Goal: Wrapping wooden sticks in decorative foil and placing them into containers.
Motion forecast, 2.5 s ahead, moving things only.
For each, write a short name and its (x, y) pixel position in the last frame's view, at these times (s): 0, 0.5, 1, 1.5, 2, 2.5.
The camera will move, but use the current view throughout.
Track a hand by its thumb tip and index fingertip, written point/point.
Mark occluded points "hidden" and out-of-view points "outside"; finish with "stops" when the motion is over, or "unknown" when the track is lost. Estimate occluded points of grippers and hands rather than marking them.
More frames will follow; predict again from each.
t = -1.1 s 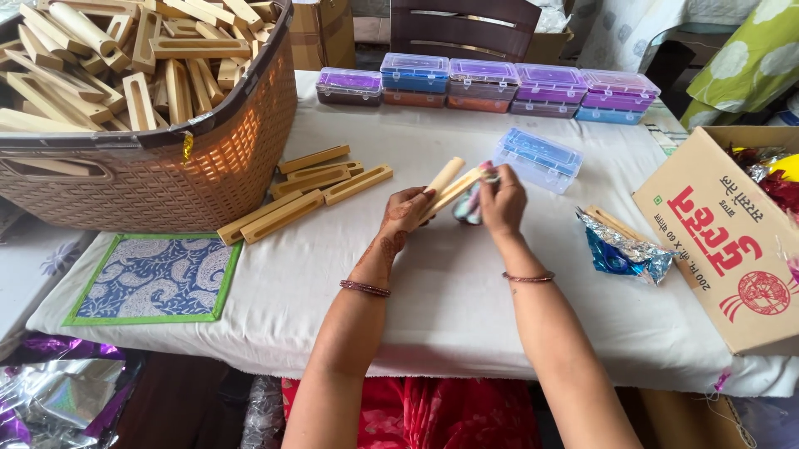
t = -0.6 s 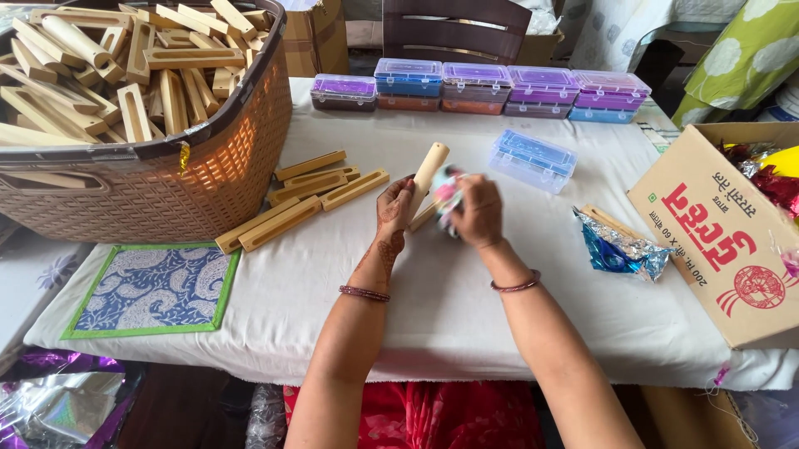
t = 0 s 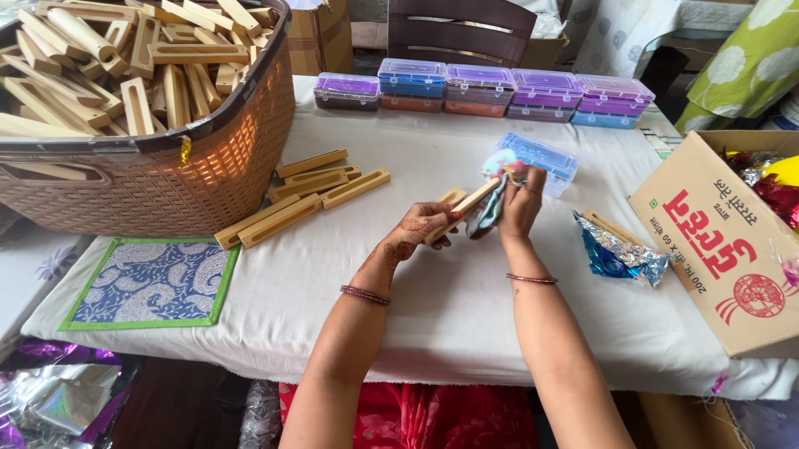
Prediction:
pair of wooden sticks: (459, 208) (444, 197) (428, 201) (434, 205) (448, 203) (448, 200)
multicolored wiping cloth: (494, 196) (433, 223) (450, 218) (456, 220) (436, 224) (447, 221)
left hand: (455, 212)/(457, 208) (420, 181)/(444, 197) (417, 200)/(416, 192) (428, 223)/(419, 203) (437, 234)/(416, 188) (424, 224)/(413, 188)
right hand: (508, 171)/(517, 162) (425, 198)/(444, 183) (452, 191)/(465, 180) (462, 205)/(469, 188) (430, 212)/(430, 189) (457, 203)/(448, 187)

